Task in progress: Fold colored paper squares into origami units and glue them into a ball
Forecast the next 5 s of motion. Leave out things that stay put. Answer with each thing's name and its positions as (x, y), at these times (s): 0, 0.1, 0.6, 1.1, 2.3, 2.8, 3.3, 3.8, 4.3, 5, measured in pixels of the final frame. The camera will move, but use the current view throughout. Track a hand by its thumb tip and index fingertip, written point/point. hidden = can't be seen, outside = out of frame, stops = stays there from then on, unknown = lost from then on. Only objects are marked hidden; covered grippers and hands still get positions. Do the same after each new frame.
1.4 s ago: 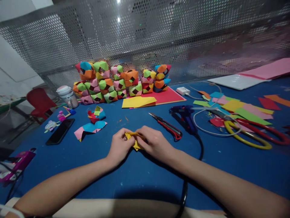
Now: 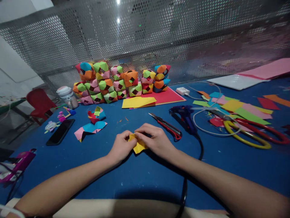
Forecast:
yellow origami star: (138, 144) (139, 145) (134, 137) (134, 137) (131, 135) (133, 138) (138, 144) (135, 138) stops
left hand: (136, 140)/(136, 141) (137, 141)/(136, 142) (134, 135)/(133, 135) (133, 136)/(131, 137) (132, 134)/(128, 135) (134, 138)/(136, 134) (137, 141)/(139, 141) (135, 137)/(134, 134) (135, 140)/(136, 137) (136, 138)/(135, 134)
right hand: (137, 134)/(135, 137) (137, 134)/(135, 137) (138, 131)/(136, 131) (136, 135)/(139, 140) (138, 133)/(137, 133) (138, 133)/(135, 132) (137, 135)/(134, 138) (139, 132)/(139, 135) (139, 134)/(138, 138) (139, 133)/(136, 137)

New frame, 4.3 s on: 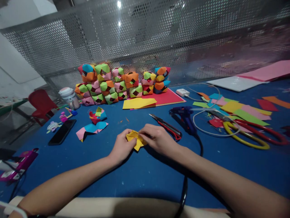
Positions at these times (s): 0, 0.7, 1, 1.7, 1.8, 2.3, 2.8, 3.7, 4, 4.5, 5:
yellow origami star: (137, 140) (137, 140) (137, 141) (144, 161) (144, 160) (131, 138) (124, 131) (125, 133) (126, 133) (127, 135) (124, 139)
blue hot glue gun: (184, 116) (184, 116) (184, 116) (184, 116) (184, 116) (184, 116) (180, 116) (145, 132) (150, 127) (144, 122) (147, 122)
left hand: (136, 140)/(137, 137) (137, 138)/(136, 135) (137, 138)/(136, 137) (141, 159)/(145, 157) (141, 157)/(144, 154) (130, 137)/(130, 135) (124, 131)/(124, 128) (123, 132)/(127, 129) (124, 133)/(127, 129) (127, 134)/(128, 130) (124, 138)/(127, 133)
right hand: (140, 134)/(139, 138) (140, 133)/(137, 137) (139, 135)/(138, 139) (149, 122)/(147, 123) (148, 124)/(147, 125) (217, 93)/(211, 90) (172, 118)/(178, 121) (137, 136)/(138, 136) (142, 131)/(145, 133) (141, 124)/(143, 128) (157, 131)/(159, 133)

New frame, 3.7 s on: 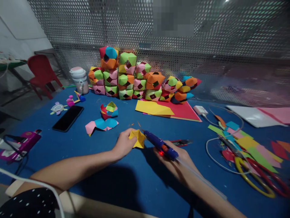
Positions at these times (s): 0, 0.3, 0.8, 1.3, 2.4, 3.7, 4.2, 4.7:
yellow origami star: (137, 139) (138, 138) (141, 143) (138, 146) (147, 156) (144, 154) stops
blue hot glue gun: (161, 146) (168, 141) (161, 133) (166, 135) stops
left hand: (136, 137)/(139, 134) (136, 138)/(139, 134) (141, 142)/(142, 137) (139, 146)/(142, 141) (144, 152)/(145, 153) (143, 151)/(142, 148) (142, 154)/(139, 149) (142, 151)/(138, 149)
right hand: (157, 152)/(155, 150) (161, 146)/(162, 147) (158, 135)/(156, 137) (177, 151)/(176, 151) (154, 150)/(156, 154) (150, 151)/(148, 151) (149, 151)/(148, 156) (149, 150)/(149, 154)

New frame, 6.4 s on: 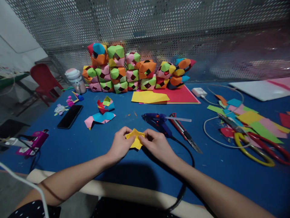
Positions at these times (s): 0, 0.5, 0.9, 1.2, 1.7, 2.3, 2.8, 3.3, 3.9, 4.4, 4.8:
yellow origami star: (135, 139) (137, 138) (138, 139) (135, 136) (132, 133) (129, 130) (128, 133) stops
blue hot glue gun: (157, 121) (157, 121) (157, 121) (157, 121) (155, 119) (155, 124) (146, 138) (147, 138) stops
left hand: (136, 136)/(134, 136) (136, 135)/(134, 136) (139, 138)/(136, 135) (137, 134)/(132, 133) (132, 131)/(130, 129) (130, 130)/(130, 127) (130, 130)/(130, 131) stops
right hand: (140, 136)/(143, 142) (141, 136)/(140, 136) (144, 135)/(142, 139) (146, 131)/(143, 134) (159, 127)/(168, 131) (151, 130)/(152, 132) (144, 141)/(148, 144) (146, 143)/(149, 146) stops

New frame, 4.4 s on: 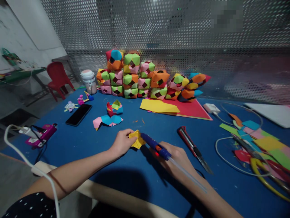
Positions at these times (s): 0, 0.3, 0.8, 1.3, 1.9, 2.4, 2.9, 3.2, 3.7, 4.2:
yellow origami star: (137, 139) (137, 139) (137, 139) (138, 140) (146, 152) (147, 152) (147, 155) (147, 155) (149, 159) (151, 159)
blue hot glue gun: (156, 147) (156, 147) (165, 137) (169, 133) stops
left hand: (138, 137)/(137, 138) (138, 137)/(137, 138) (138, 138)/(137, 137) (140, 140)/(136, 136) (149, 150)/(145, 147) (146, 143)/(145, 145) (146, 144)/(145, 147) (149, 146)/(145, 147) (148, 151)/(144, 153) (150, 151)/(148, 151)
right hand: (155, 151)/(159, 156) (155, 151)/(158, 156) (159, 139)/(161, 144) (168, 139)/(174, 143) (150, 145)/(148, 147) (153, 146)/(150, 146) (157, 149)/(148, 151) (154, 148)/(149, 146) (150, 149)/(149, 156) (152, 147)/(149, 151)

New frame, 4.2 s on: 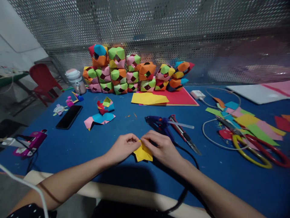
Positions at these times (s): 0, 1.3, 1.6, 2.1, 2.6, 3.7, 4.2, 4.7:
yellow origami star: (143, 152) (130, 132) (130, 134) (129, 134) (129, 135) (129, 135) (128, 132) (129, 135)
blue hot glue gun: (159, 124) (159, 124) (160, 122) (151, 133) (148, 137) (149, 137) (157, 125) (157, 125)
left hand: (142, 144)/(141, 145) (130, 128)/(131, 130) (131, 128)/(131, 131) (129, 128)/(129, 132) (127, 130)/(126, 136) (127, 130)/(127, 137) (127, 127)/(127, 131) (129, 130)/(130, 132)
right hand: (144, 140)/(141, 144) (165, 133)/(169, 137) (160, 127)/(165, 128) (148, 138)/(150, 139) (148, 142)/(151, 146) (149, 142)/(153, 145) (154, 129)/(154, 132) unknown

